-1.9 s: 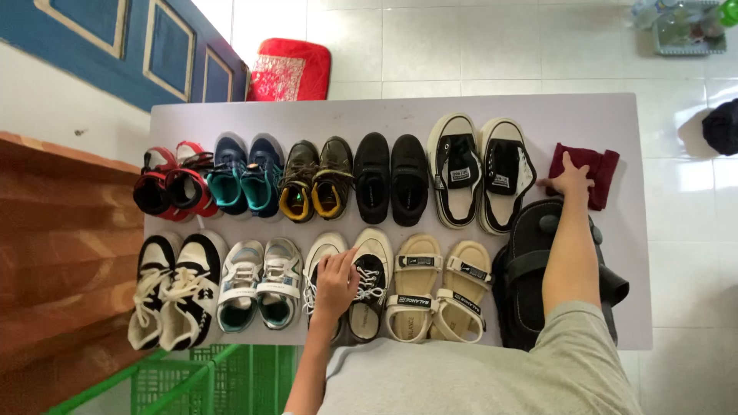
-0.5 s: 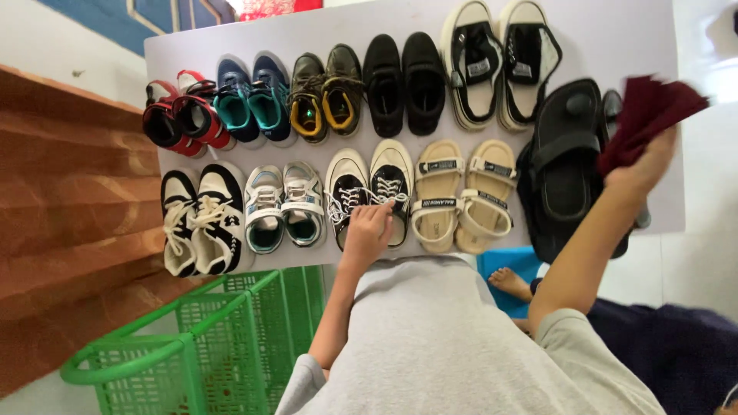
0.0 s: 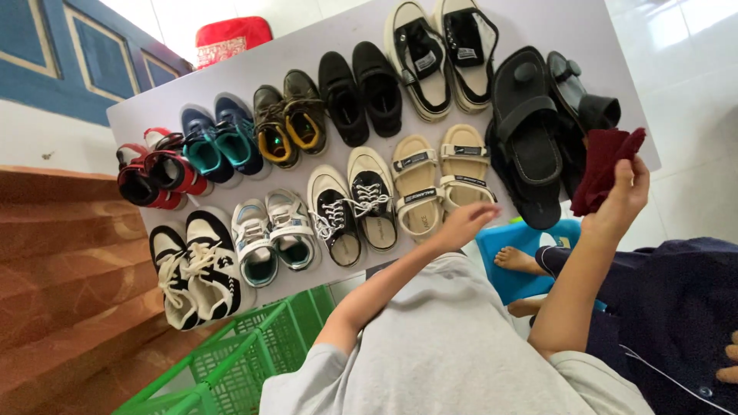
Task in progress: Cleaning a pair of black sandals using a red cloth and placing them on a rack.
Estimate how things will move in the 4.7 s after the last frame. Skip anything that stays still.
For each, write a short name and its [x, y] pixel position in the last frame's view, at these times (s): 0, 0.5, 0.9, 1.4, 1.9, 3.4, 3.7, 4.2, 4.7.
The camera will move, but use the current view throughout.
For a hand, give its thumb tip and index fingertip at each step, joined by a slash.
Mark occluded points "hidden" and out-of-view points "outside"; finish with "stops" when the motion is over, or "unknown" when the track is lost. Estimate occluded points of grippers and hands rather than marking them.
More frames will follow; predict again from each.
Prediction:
dark red cloth: [604, 165] [620, 155] [615, 133] [505, 123] [476, 133] [403, 126] [382, 116] [364, 127] [325, 148]
black toe-knob sandal: [527, 119] [530, 108] [526, 102] [469, 143] [432, 163] [393, 137] [375, 127] [311, 129] [310, 154]
left hand: [492, 214]/[499, 208] [510, 107]/[522, 111] [503, 129]/[517, 116] [462, 149]/[463, 137] [427, 178]/[435, 165] [368, 165]/[368, 154] [354, 168]/[354, 157] [300, 173]/[298, 162] [291, 178]/[292, 165]
right hand: [625, 162]/[630, 152] [615, 160]/[640, 144] [610, 141]/[632, 119] [518, 159]/[534, 135] [469, 152]/[477, 148] [400, 154]/[387, 134] [385, 147]/[366, 130] [354, 147]/[338, 141] [332, 173]/[305, 163]

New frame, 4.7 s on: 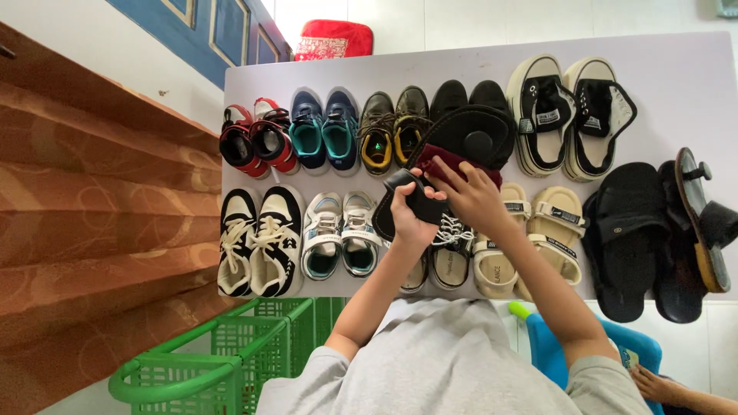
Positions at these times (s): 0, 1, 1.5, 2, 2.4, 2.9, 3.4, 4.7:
dark red cloth: [455, 166] [532, 128] [499, 148] [488, 158] [488, 163] [488, 176] [527, 149] [497, 153]
black toe-knob sandal: [444, 167] [445, 174] [463, 177] [461, 177] [459, 161] [455, 170] [452, 168] [449, 183]
left hand: [410, 183]/[414, 172] [421, 189]/[428, 175] [447, 191]/[457, 181] [441, 192]/[453, 184] [426, 193]/[431, 183] [423, 197]/[428, 187] [419, 197]/[422, 188] [427, 203]/[432, 186]
right hand: [451, 191]/[432, 173] [522, 150]/[509, 136] [489, 167]/[467, 149] [463, 190]/[453, 161] [477, 183]/[462, 168] [477, 196]/[470, 191] [518, 172]/[516, 152] [489, 180]/[483, 166]

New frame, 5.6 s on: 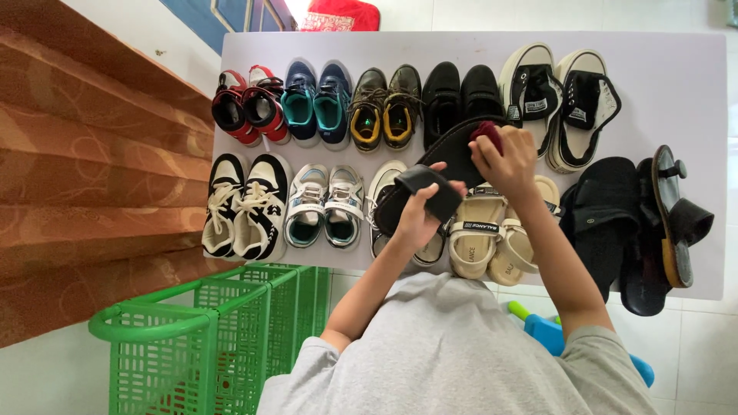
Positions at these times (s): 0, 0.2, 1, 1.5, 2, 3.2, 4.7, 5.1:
dark red cloth: [489, 137] [504, 130] [573, 117] [431, 193] [442, 158] [435, 176] [434, 153] [480, 138]
black toe-knob sandal: [438, 173] [464, 159] [458, 136] [447, 129] [457, 139] [444, 129] [463, 134] [444, 142]
left hand: [433, 184]/[443, 166] [433, 200]/[445, 194] [424, 191]/[425, 192] [412, 188]/[417, 183] [423, 194]/[423, 194] [411, 186]/[419, 187] [427, 194]/[425, 194] [419, 193]/[419, 201]
right hand: [468, 144]/[480, 138] [484, 135]/[494, 134] [559, 133]/[598, 116] [428, 224]/[429, 193] [433, 196]/[439, 171] [421, 209]/[423, 174] [426, 187]/[422, 164] [489, 169]/[486, 138]

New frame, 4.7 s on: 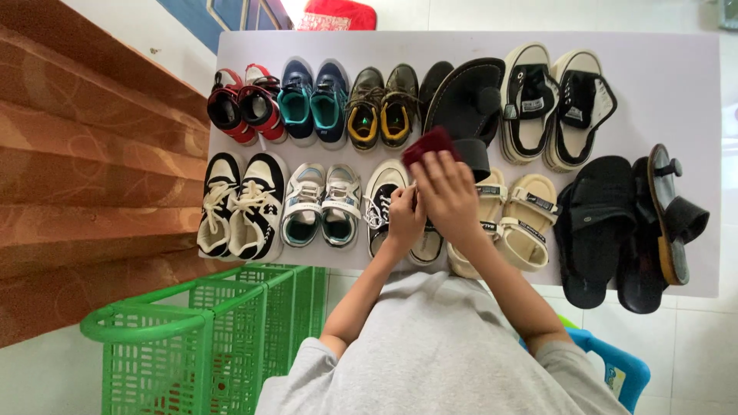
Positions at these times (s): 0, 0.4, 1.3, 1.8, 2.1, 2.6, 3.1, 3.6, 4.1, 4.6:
dark red cloth: [430, 152] [476, 137] [449, 177] [444, 139] [434, 191] [436, 193] [447, 199] [449, 194] [447, 185] [444, 146]
black toe-knob sandal: [459, 133] [440, 141] [444, 136] [444, 158] [439, 153] [434, 148] [439, 147] [439, 145] [431, 141] [444, 162]
left hand: [423, 193]/[422, 194] [415, 193]/[415, 200] [416, 192]/[420, 198] [419, 203]/[424, 205] [411, 202]/[420, 210] [411, 197]/[420, 203] [411, 197]/[420, 206] [412, 198]/[421, 200] [412, 194]/[416, 203] [412, 203]/[418, 208]
right hand: [422, 187]/[418, 164] [486, 168]/[482, 137] [439, 209]/[437, 179] [428, 185]/[430, 150] [432, 218]/[442, 176] [430, 226]/[436, 210] [461, 208]/[464, 188] [440, 225]/[437, 195] [422, 196]/[435, 168] [419, 196]/[437, 157]

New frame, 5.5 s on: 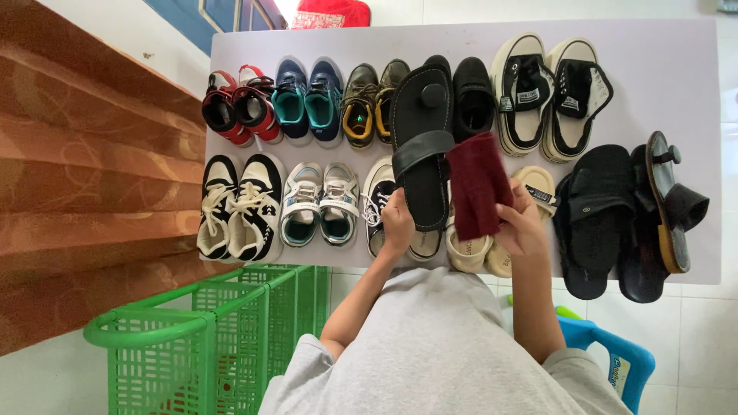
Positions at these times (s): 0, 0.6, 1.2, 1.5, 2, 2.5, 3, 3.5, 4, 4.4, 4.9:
dark red cloth: [477, 184] [456, 184] [434, 142] [416, 147] [437, 212] [461, 111] [449, 114] [480, 92] [479, 113] [489, 157] [434, 157]
black toe-knob sandal: [422, 148] [422, 150] [445, 157] [436, 156] [428, 151] [438, 162] [439, 173] [435, 167] [435, 158] [444, 151] [449, 132]
left hand: [400, 190]/[408, 199] [400, 192]/[407, 200] [415, 198]/[420, 200] [407, 198]/[414, 201] [400, 196]/[408, 195] [422, 206]/[413, 211] [422, 211]/[411, 209] [411, 203]/[409, 217] [418, 199]/[414, 213] [427, 197]/[414, 211] [426, 201]/[417, 200]
right hand: [499, 204]/[504, 189] [461, 204]/[475, 192] [425, 182]/[438, 145] [416, 192]/[418, 157] [453, 245]/[427, 221] [475, 145]/[457, 121] [453, 140]/[441, 127] [481, 124]/[472, 105] [482, 147]/[467, 126] [478, 191]/[489, 164] [428, 190]/[418, 170]

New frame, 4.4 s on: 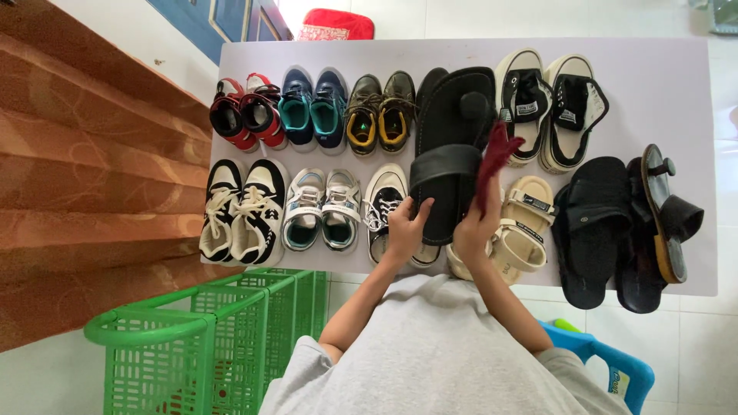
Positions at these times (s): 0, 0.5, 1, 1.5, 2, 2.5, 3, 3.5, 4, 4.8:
dark red cloth: [494, 161] [440, 160] [454, 140] [452, 148] [429, 204] [441, 155] [432, 199] [437, 193] [437, 140] [437, 204]
black toe-knob sandal: [449, 156] [454, 137] [446, 151] [439, 158] [411, 136] [425, 130] [409, 133] [412, 130] [434, 150] [406, 145]
left hand: [431, 201]/[418, 214] [430, 204]/[422, 203] [430, 195]/[422, 195] [419, 193]/[417, 203] [391, 185]/[404, 197] [402, 190]/[407, 192] [388, 186]/[407, 187] [394, 187]/[412, 194] [413, 200]/[416, 206] [391, 191]/[407, 194]
right hand: [482, 195]/[494, 169] [433, 193]/[424, 172] [464, 176]/[451, 149] [451, 183]/[433, 164] [425, 244]/[412, 219] [416, 179]/[421, 155] [425, 231]/[409, 211] [431, 226]/[424, 208] [421, 188]/[423, 166] [422, 237]/[417, 206]

